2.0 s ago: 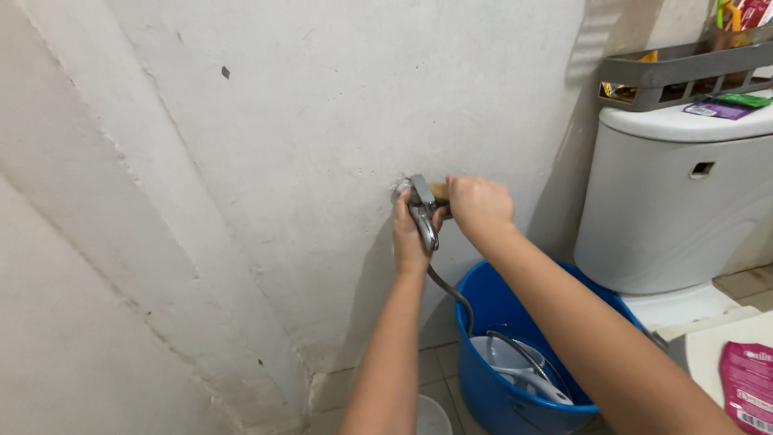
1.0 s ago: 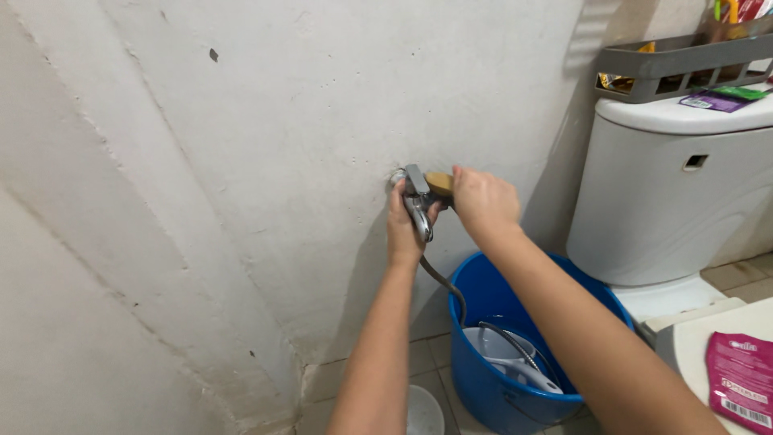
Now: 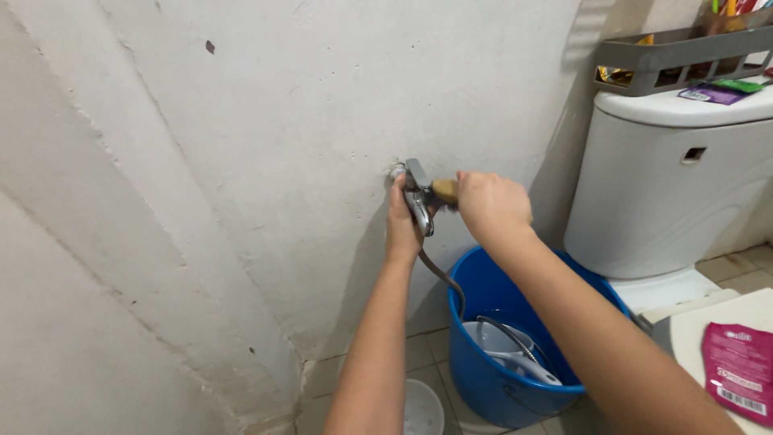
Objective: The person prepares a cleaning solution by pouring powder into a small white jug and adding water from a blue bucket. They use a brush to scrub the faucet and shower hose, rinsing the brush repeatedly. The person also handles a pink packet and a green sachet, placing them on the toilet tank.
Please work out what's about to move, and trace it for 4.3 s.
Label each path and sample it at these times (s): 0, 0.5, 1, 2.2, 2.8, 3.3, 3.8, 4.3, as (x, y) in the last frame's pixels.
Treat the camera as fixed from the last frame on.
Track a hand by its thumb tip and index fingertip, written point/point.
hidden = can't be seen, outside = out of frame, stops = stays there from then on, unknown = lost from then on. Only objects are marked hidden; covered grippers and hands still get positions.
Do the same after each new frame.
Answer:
wooden scrub brush with dark bristles: (448, 192) (457, 200) (495, 191) (461, 181) (446, 207) (436, 202) (435, 194) (435, 195)
left hand: (425, 193)/(411, 177) (396, 186)/(412, 177) (436, 211)/(405, 180) (426, 202)/(411, 179) (434, 210)/(409, 180) (418, 197)/(409, 180) (414, 193)/(414, 180) (433, 209)/(411, 182)
right hand: (459, 174)/(468, 194) (469, 181)/(481, 203) (513, 171)/(523, 195) (464, 182)/(457, 165) (452, 216)/(447, 198) (439, 201)/(433, 185) (435, 193)/(429, 175) (437, 192)/(431, 179)

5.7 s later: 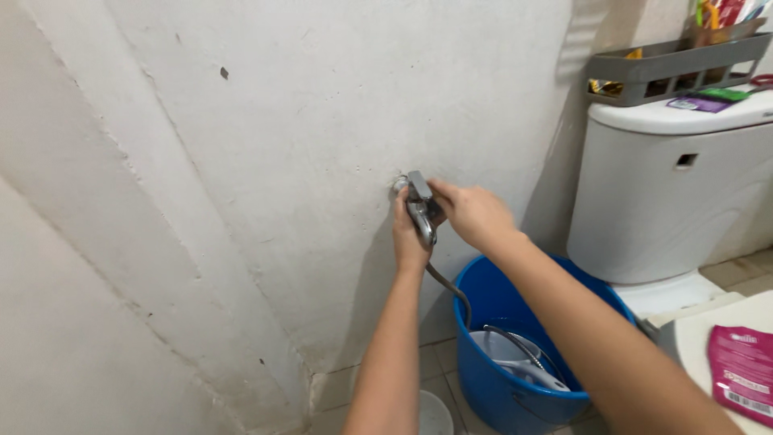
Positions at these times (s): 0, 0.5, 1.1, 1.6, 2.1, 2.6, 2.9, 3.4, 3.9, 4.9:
wooden scrub brush with dark bristles: (437, 203) (432, 204) (450, 214) (444, 209) (443, 204) (434, 201) (446, 212) (440, 203) (444, 201) (436, 197)
right hand: (439, 197)/(432, 183) (432, 197)/(426, 181) (455, 216)/(447, 197) (453, 214)/(443, 195) (445, 205)/(438, 191) (437, 197)/(430, 183) (455, 219)/(446, 201) (447, 203)/(440, 188) (449, 198)/(441, 185) (437, 195)/(429, 180)

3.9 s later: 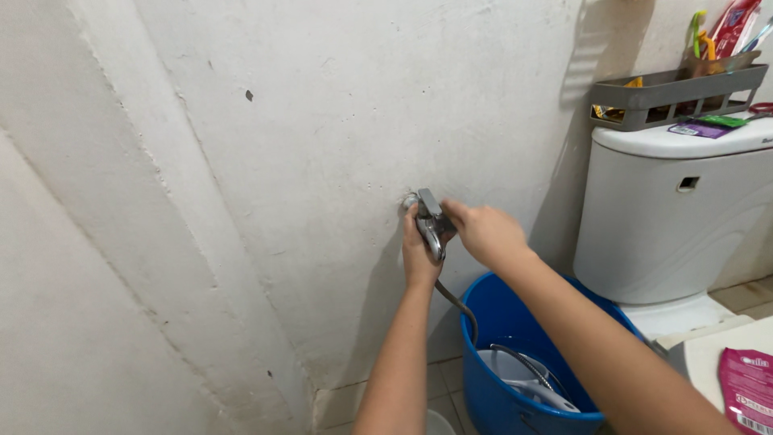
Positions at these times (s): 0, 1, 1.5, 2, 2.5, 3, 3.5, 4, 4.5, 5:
wooden scrub brush with dark bristles: (448, 220) (440, 216) (445, 213) (457, 210) (454, 212) (444, 227) (448, 227) (464, 217) (473, 224) (471, 226)
left hand: (450, 230)/(417, 205) (444, 230)/(418, 205) (448, 230)/(417, 205) (453, 231)/(416, 206) (450, 233)/(415, 208) (437, 232)/(415, 208) (437, 229)/(418, 207) (428, 230)/(416, 209) (455, 238)/(413, 211) (449, 240)/(412, 210)
right hand: (452, 218)/(445, 205) (442, 215)/(434, 201) (448, 212)/(438, 200) (462, 211)/(454, 197) (457, 213)/(451, 199) (449, 229)/(443, 214) (450, 224)/(442, 209) (469, 221)/(462, 205) (478, 229)/(474, 208) (477, 231)/(472, 210)

